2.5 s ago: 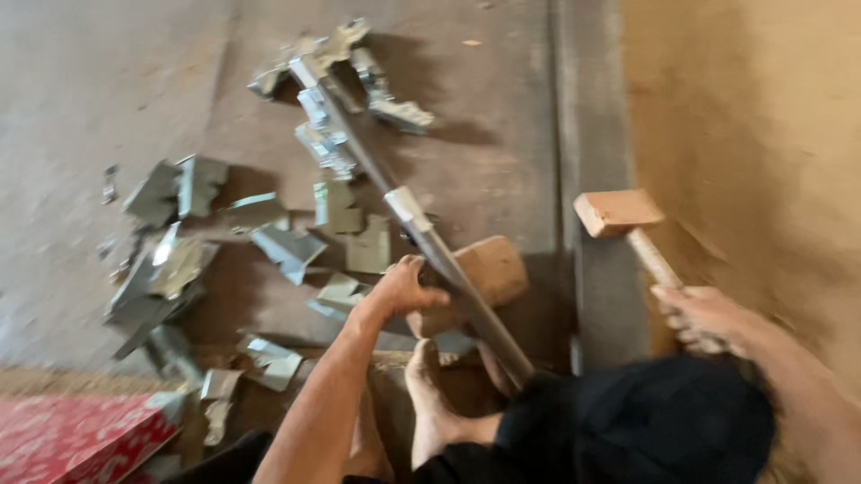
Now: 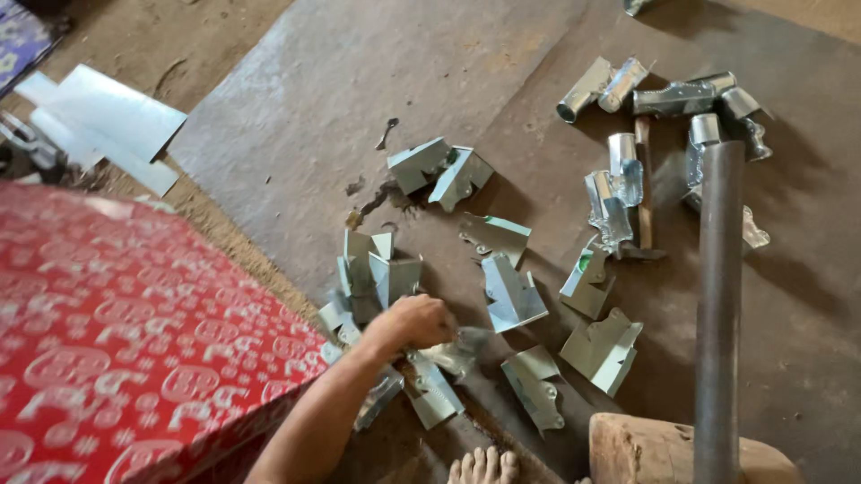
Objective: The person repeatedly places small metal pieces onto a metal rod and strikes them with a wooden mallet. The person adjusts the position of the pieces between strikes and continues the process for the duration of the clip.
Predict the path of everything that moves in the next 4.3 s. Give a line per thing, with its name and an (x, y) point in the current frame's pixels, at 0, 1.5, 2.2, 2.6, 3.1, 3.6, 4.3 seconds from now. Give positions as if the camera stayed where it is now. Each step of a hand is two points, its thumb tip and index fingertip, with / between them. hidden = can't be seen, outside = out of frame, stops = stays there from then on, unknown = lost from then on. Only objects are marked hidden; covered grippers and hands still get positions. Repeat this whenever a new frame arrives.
wooden mallet: hidden outside (786, 394) (782, 400) (844, 431) (780, 409) outside
shiny silver sheet-metal piece: hidden hidden hidden (611, 268) (677, 279) (691, 306) (676, 318)
left hand: (439, 324)/(442, 324) (744, 359)/(719, 349) (610, 268)/(611, 236) (625, 276)/(615, 266) (687, 264)/(643, 254) (724, 312)/(690, 293) (710, 302)/(638, 290)
right hand: (461, 426)/(473, 448) outside outside outside outside outside outside

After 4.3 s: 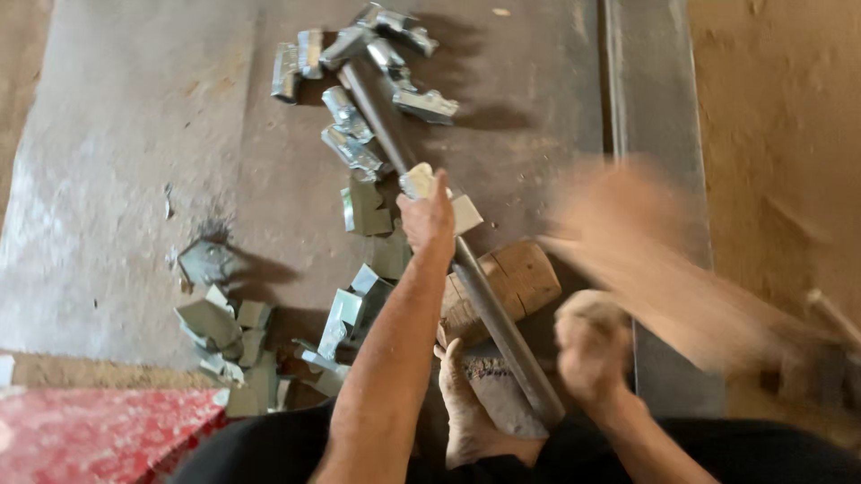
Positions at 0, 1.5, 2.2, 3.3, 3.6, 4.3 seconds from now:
wooden mallet: (646, 276) (540, 184) (562, 253) (501, 181) (492, 189) (531, 160)
shiny silver sheet-metal piece: (441, 202) (446, 226) (441, 221) (439, 238) (432, 234) (438, 223)
left hand: (445, 178)/(412, 198) (403, 190)/(438, 185) (440, 240)/(453, 230) (400, 179)/(392, 207) (406, 183)/(390, 197) (431, 198)/(437, 194)
right hand: (570, 304)/(567, 302) (546, 261)/(544, 276) (523, 275)/(534, 271) (501, 262)/(506, 267) (508, 262)/(511, 273) (530, 267)/(534, 283)

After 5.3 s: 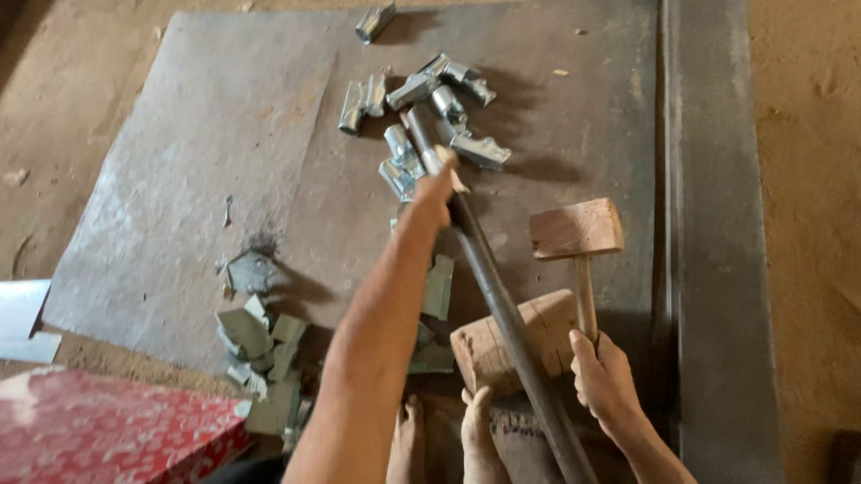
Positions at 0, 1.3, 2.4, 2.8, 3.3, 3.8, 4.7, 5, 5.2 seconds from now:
wooden mallet: (579, 245) (608, 260) (709, 334) (626, 263) (621, 248) (587, 253) (637, 223) (601, 302) (551, 238)
grey-green sheet-metal piece: hidden (478, 232) (482, 250) (479, 259) (473, 263) (470, 261) (477, 272) (462, 253) (450, 299)
left hand: (454, 145)/(454, 171) (487, 217)/(450, 205) (490, 219)/(448, 235) (483, 224)/(468, 239) (473, 220)/(479, 236) (460, 223)/(485, 234) (483, 243)/(449, 201) (485, 276)/(515, 266) (454, 301)/(454, 270)
right hand: (575, 333)/(571, 349) (603, 342)/(608, 352) (626, 357)/(619, 359) (622, 336)/(623, 349) (614, 316)/(601, 341) (615, 310)/(596, 342) (624, 320)/(617, 350) (567, 329)/(575, 326) (581, 334)/(594, 343)

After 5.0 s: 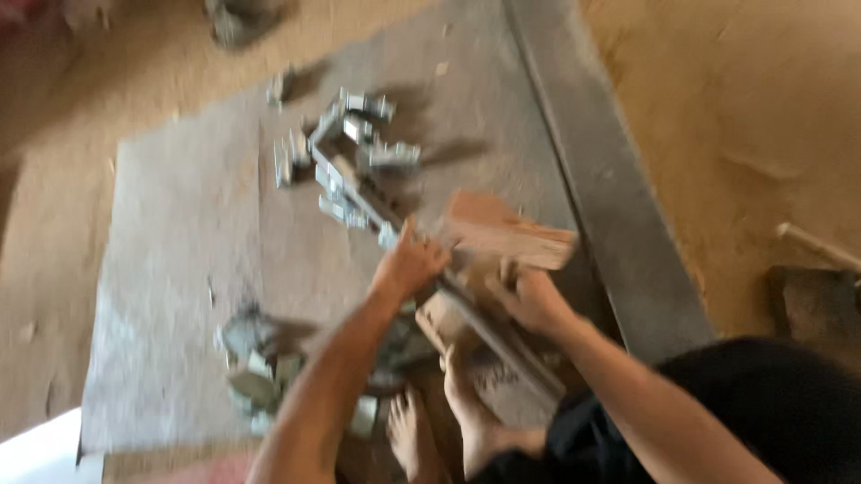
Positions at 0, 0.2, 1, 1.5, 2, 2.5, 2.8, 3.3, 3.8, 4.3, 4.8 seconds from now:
wooden mallet: (509, 238) (459, 204) (480, 196) (478, 211) (488, 185) (440, 202) (449, 221) (486, 187) (479, 194) (478, 232) (517, 243)
grey-green sheet-metal piece: (406, 247) (412, 291) (436, 262) (430, 264) (426, 258) (421, 249) (420, 255) (335, 173) stops
grey-green sheet-metal piece: hidden hidden hidden hidden hidden hidden hidden (389, 289) (380, 280) (395, 241) (400, 239)
left hand: (428, 259)/(448, 240) (409, 289)/(400, 263) (392, 232)/(395, 261) (382, 235)/(407, 250) (391, 245)/(426, 242) (420, 224)/(428, 215) (407, 225)/(433, 228) (346, 170)/(359, 180) (383, 270)/(378, 262) (414, 217)/(395, 224) (416, 222)/(407, 220)
right hand: (489, 270)/(498, 266) (512, 272)/(531, 277) (497, 271)/(503, 288) (509, 275)/(519, 267) (504, 270)/(516, 281) (497, 274)/(510, 283) (505, 283)/(520, 285) (513, 265)/(518, 282) (510, 272)/(516, 284) (512, 275)/(525, 282) (516, 288)/(526, 287)

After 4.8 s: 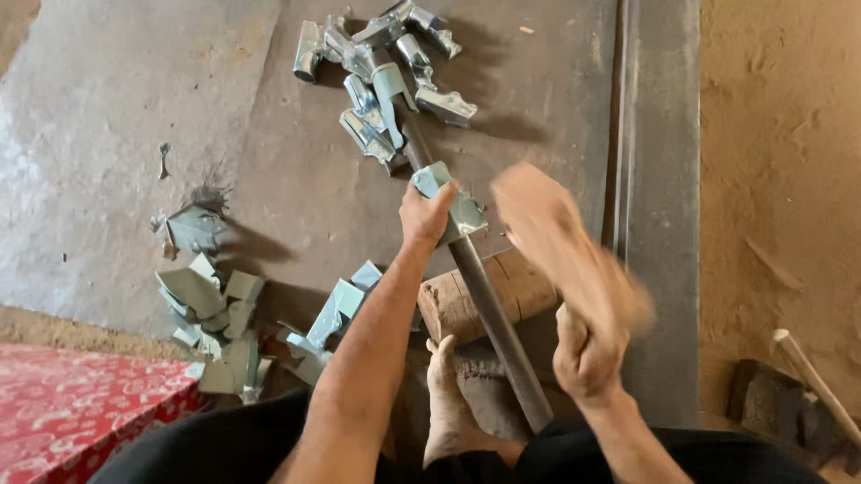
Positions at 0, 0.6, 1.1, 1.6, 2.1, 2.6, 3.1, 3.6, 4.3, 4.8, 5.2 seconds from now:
wooden mallet: (572, 255) (662, 259) (534, 218) (665, 196) (524, 220) (618, 197) (534, 213) (522, 183) (513, 183) (586, 154) (643, 163)
grey-green sheet-metal piece: (449, 202) (461, 204) (454, 198) (453, 205) (450, 214) (461, 226) (451, 224) (444, 216) (459, 227) (457, 223) (453, 220)
left hand: (452, 184)/(437, 176) (451, 175)/(412, 197) (447, 174)/(431, 186) (438, 176)/(441, 189) (422, 175)/(449, 178) (420, 182)/(461, 182) (423, 180)/(433, 185) (458, 244)/(461, 239) (445, 175)/(418, 184) (414, 175)/(417, 203) (404, 175)/(416, 200)
right hand: (556, 302)/(558, 301) (577, 290)/(563, 301) (551, 274)/(553, 286) (598, 252)/(586, 282) (546, 265)/(544, 299) (565, 262)/(558, 289) (548, 271)/(550, 301) (527, 278)/(539, 280) (530, 278)/(531, 287) (549, 266)/(542, 281) (561, 262)/(545, 286)

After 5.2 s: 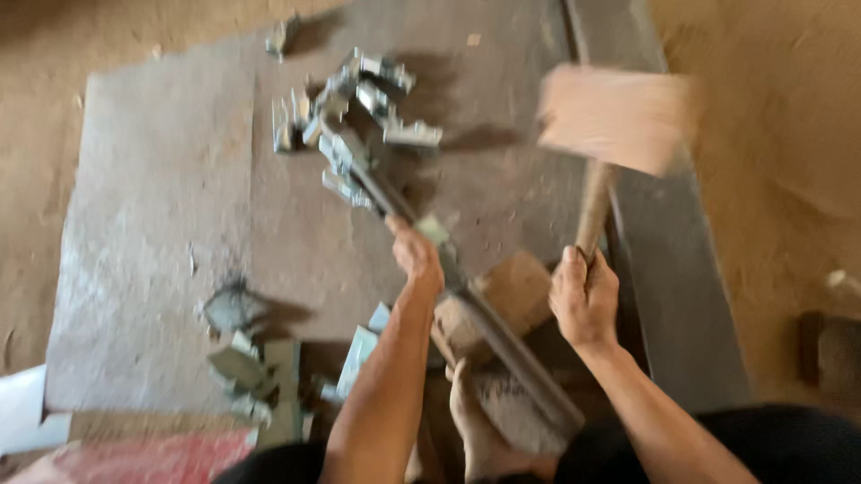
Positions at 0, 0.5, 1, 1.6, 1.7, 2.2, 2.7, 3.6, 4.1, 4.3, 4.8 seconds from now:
wooden mallet: (611, 140) (479, 208) (543, 159) (486, 193) (533, 189) (496, 231) (507, 215) (513, 247) (550, 226) (496, 261) (621, 249)
grey-green sheet-metal piece: (440, 247) (437, 248) (435, 242) (431, 247) (427, 247) (335, 134) stops
grey-green sheet-metal piece: hidden hidden hidden hidden hidden hidden (379, 295) (427, 222) (432, 220) (418, 218) (441, 231)
left hand: (388, 216)/(411, 232) (388, 223)/(426, 220) (424, 214)/(436, 216) (400, 221)/(443, 218) (422, 233)/(453, 238) (341, 158)/(332, 154) (366, 294)/(371, 272) (412, 196)/(399, 194) (427, 199)/(415, 200) (426, 201)/(412, 204) (431, 202)/(403, 228)
right hand: (556, 261)/(549, 287) (533, 279)/(533, 299) (539, 275)/(540, 301) (529, 277)/(545, 297) (550, 275)/(559, 298) (531, 304)/(549, 319) (536, 285)/(544, 305) (546, 297)/(560, 304) (554, 291)/(568, 312) (528, 300)/(547, 304) (575, 290)/(574, 289)

